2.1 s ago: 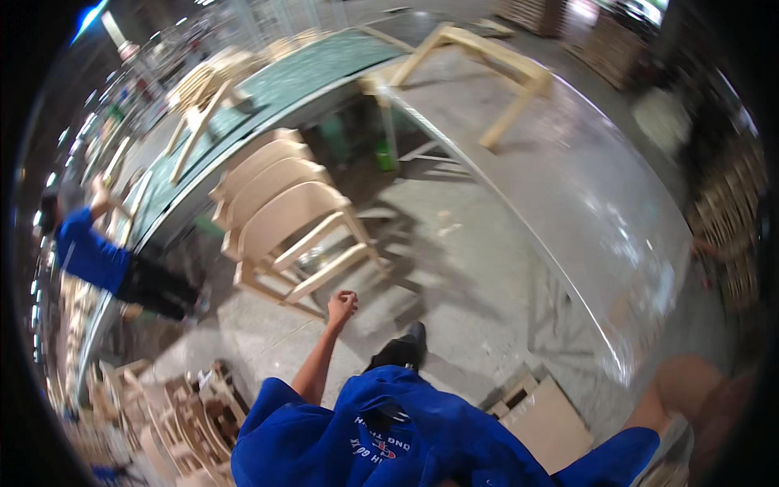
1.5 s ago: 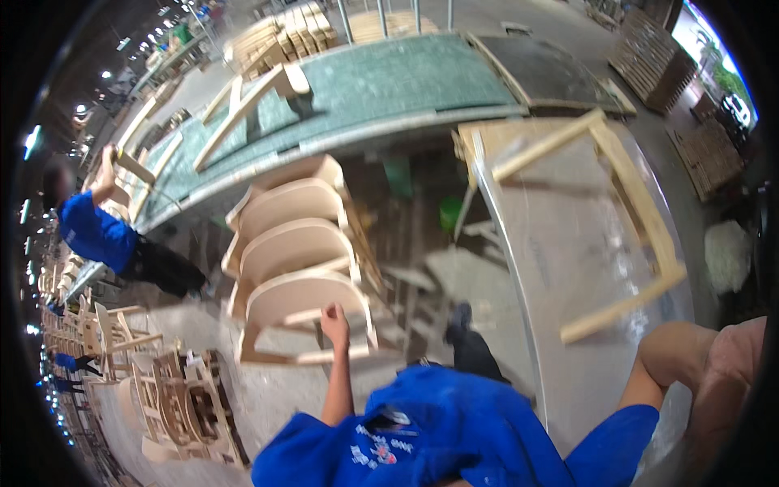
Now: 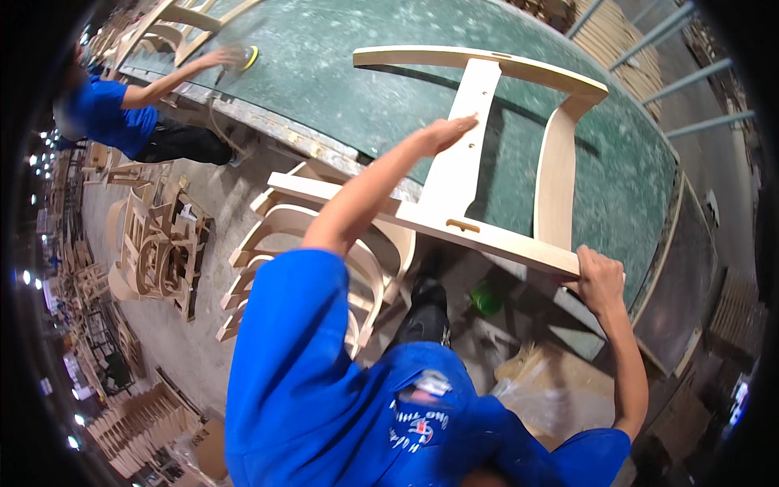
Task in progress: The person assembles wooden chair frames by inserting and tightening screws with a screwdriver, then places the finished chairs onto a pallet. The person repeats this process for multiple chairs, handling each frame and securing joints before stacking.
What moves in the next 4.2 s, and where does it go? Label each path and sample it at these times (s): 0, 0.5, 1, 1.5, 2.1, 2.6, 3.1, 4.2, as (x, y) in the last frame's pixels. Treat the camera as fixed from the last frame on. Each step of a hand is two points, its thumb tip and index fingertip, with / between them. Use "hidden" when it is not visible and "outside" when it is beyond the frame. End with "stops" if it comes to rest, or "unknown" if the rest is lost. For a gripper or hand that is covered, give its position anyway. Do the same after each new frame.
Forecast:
wooden chair back frame with curved backrest: (469, 152) (545, 484) outside outside outside outside outside outside
wooden leg frame jig with handwriting: (553, 466) (553, 466) (553, 466) (553, 466) (553, 466) (542, 484) outside outside
left hand: (473, 111)/(463, 123) (600, 411)/(614, 381) outside outside outside outside unknown
right hand: (562, 283)/(586, 267) outside outside outside outside outside outside outside

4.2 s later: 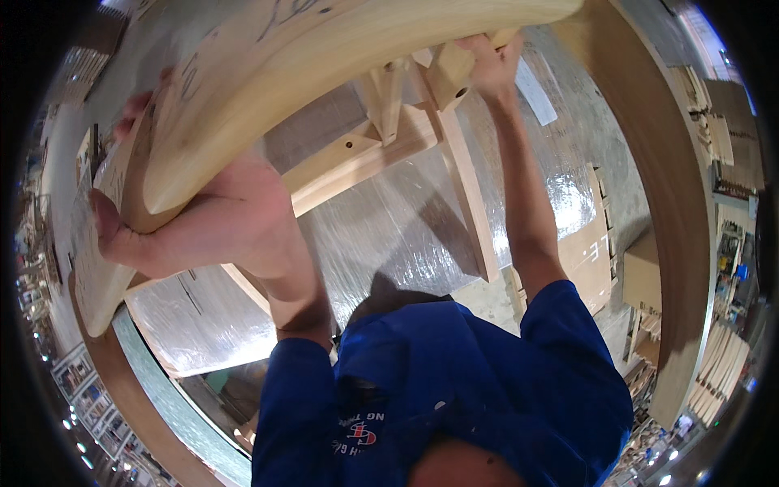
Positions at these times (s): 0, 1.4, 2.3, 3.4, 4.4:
wooden leg frame jig with handwriting: (353, 61) (254, 122) (292, 47) (165, 90) (165, 90)
metal hex key screwdriver: (189, 292) hidden (184, 293) (301, 127) (316, 128)
metal hex key screwdriver: hidden hidden (223, 320) (476, 95) (476, 90)
left hand: (99, 195)/(116, 117) (147, 245)/(147, 231) (224, 316)/(226, 311) (317, 125)/(317, 120) (322, 120)/(322, 120)
right hand: (467, 28)/(482, 9) (478, 42)/(485, 25) (436, 27)/(491, 1) (476, 98)/(488, 88) (458, 98)/(472, 83)

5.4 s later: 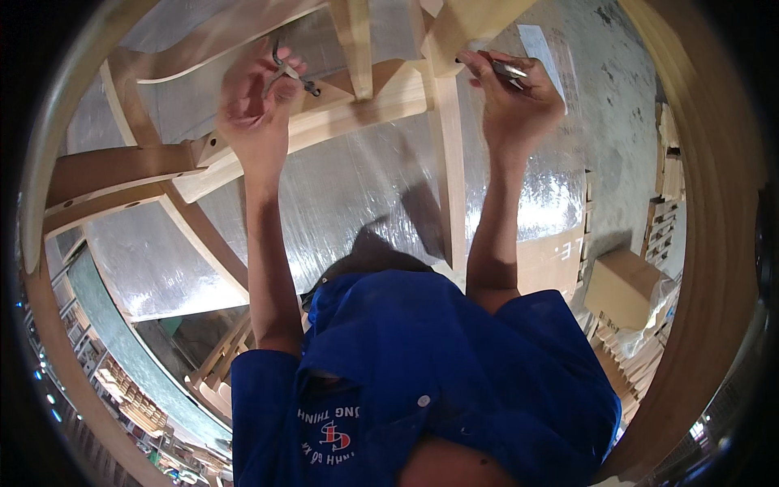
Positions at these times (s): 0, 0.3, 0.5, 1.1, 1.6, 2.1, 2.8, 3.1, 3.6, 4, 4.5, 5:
metal hex key screwdriver: (290, 71) (301, 71) (294, 72) (290, 70) (292, 69) (292, 75) (291, 83) (278, 94) (280, 82) (289, 78) (286, 69) (285, 75)
metal hex key screwdriver: (502, 69) (510, 68) (506, 68) (508, 69) (510, 66) (497, 67) (499, 74) (489, 61) (495, 62) (504, 67) (515, 67) (278, 164)
left hand: (287, 66)/(284, 64) (303, 63)/(307, 59) (297, 67)/(306, 60) (303, 70)/(292, 57) (292, 73)/(288, 62) (271, 79)/(286, 68) (318, 79)/(313, 74) (312, 82)/(300, 77) (307, 78)/(291, 82) (303, 77)/(294, 69) (309, 64)/(299, 51) (288, 174)/(279, 153)
right hand: (472, 59)/(485, 56) (485, 67)/(504, 48) (479, 71)/(498, 59) (471, 65)/(490, 53) (478, 59)/(492, 50) (478, 82)/(516, 53) (498, 72)/(509, 65) (470, 77)/(500, 53) (485, 66)/(500, 58) (485, 67)/(498, 47) (511, 72)/(520, 63) (276, 173)/(275, 142)

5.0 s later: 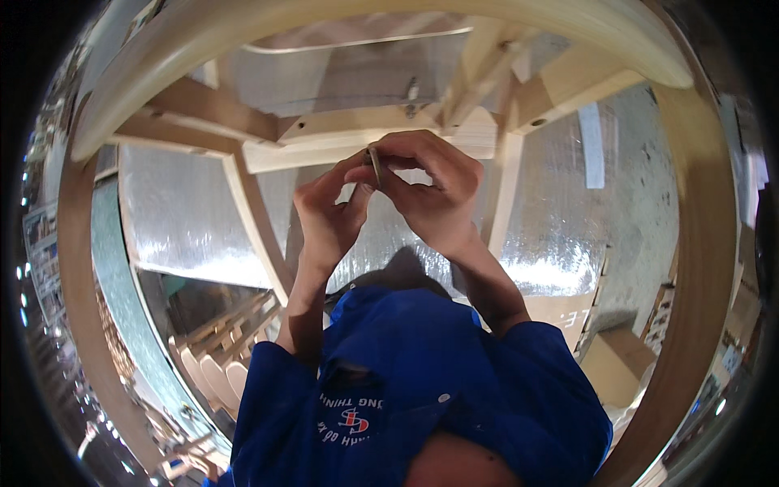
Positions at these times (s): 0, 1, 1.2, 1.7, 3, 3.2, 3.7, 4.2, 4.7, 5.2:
metal hex key screwdriver: (411, 95) (276, 83) (280, 81) (275, 116) (280, 112) (283, 110) (276, 104) (290, 107) (287, 107) (273, 156)
metal hex key screwdriver: (374, 164) (195, 151) (196, 145) (190, 158) (191, 156) (191, 154) (193, 157) (196, 148) (205, 144) (229, 185)
left hand: (373, 176)/(371, 156) (177, 165)/(168, 168) (178, 162)/(169, 158) (177, 161)/(165, 162) (180, 161)/(177, 155) (178, 161)/(176, 153) (192, 157)/(179, 159) (194, 154)/(184, 160) (193, 155)/(191, 154) (183, 194)/(202, 169)
right hand: (377, 170)/(388, 145) (279, 82)/(278, 81) (270, 85)/(275, 84) (267, 124)/(273, 106) (281, 108)/(283, 104) (280, 107)/(282, 103) (276, 109)/(283, 107) (281, 109)/(281, 102) (283, 107)/(284, 104) (283, 119)/(275, 117)

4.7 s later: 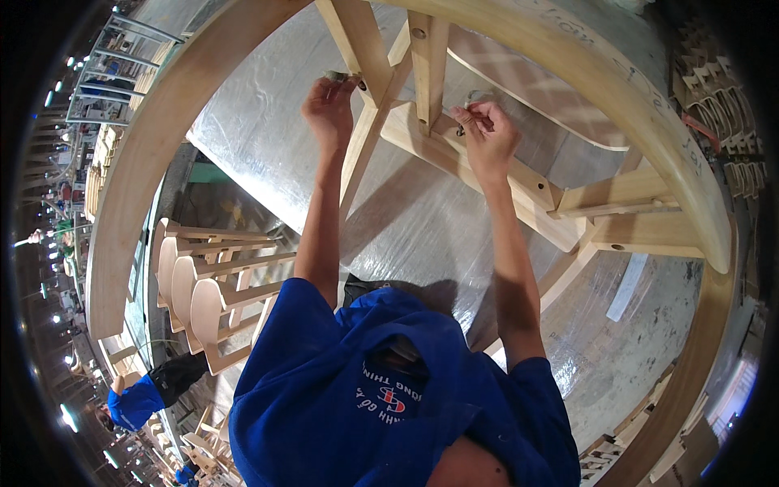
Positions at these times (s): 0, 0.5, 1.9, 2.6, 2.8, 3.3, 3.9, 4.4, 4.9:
wooden chair back frame with curved backrest: (475, 173) (475, 173) (475, 173) (487, 172) (488, 265) (426, 455) (499, 471) (499, 430) (501, 412)
wooden leg frame jig with handwriting: (572, 55) (572, 55) (234, 48) (271, 17) (271, 17) (271, 17) hidden hidden hidden
metal hex key screwdriver: (470, 112) (446, 141) hidden (283, 107) hidden hidden hidden hidden hidden
metal hex key screwdriver: (341, 78) (347, 128) (275, 115) (275, 115) (275, 115) hidden hidden hidden hidden
left hand: (350, 80)/(349, 77) (340, 104)/(367, 99) (152, 48)/(169, 40) (245, 34)/(253, 25) (359, 153)/(384, 164) (458, 410)/(463, 395) (476, 473)/(479, 463) (492, 432)/(489, 420) (511, 411)/(521, 409)
right hand: (463, 109)/(463, 106) (474, 121)/(465, 114) (273, 86)/(308, 53) (344, 161)/(358, 170) (359, 359)/(375, 347) outside (455, 466)/(451, 463) (480, 425)/(469, 420) (493, 410)/(480, 407)

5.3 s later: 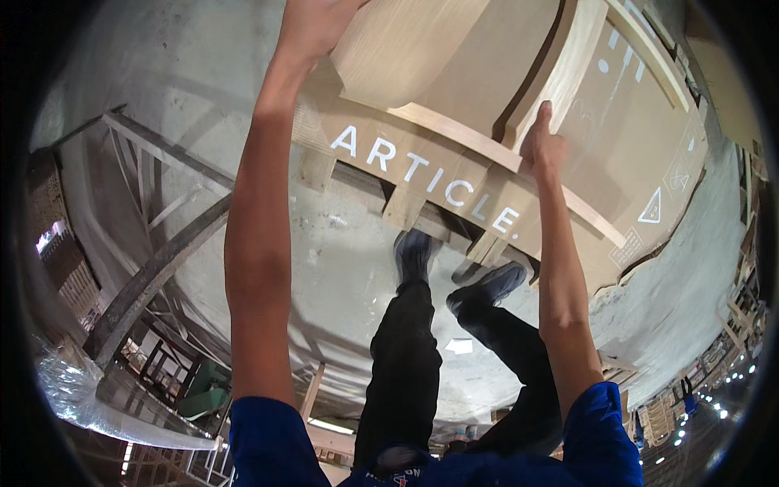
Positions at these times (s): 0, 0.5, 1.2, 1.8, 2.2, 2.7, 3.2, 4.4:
wooden chair back frame with curved backrest: (560, 73) (579, 74) (619, 78) (544, 55) (527, 61) (604, 76) (738, 260) hidden
left hand: outside outside outside (401, 4)/(370, 13) (374, 31)/(349, 37) (380, 11)/(352, 9) (476, 449)/(475, 441) (273, 476)/(276, 472)
right hand: (543, 102)/(539, 139) (523, 101)/(517, 139) (533, 106)/(521, 141) (543, 104)/(533, 145) (519, 106)/(524, 143) (537, 101)/(540, 136) outside (222, 457)/(219, 453)

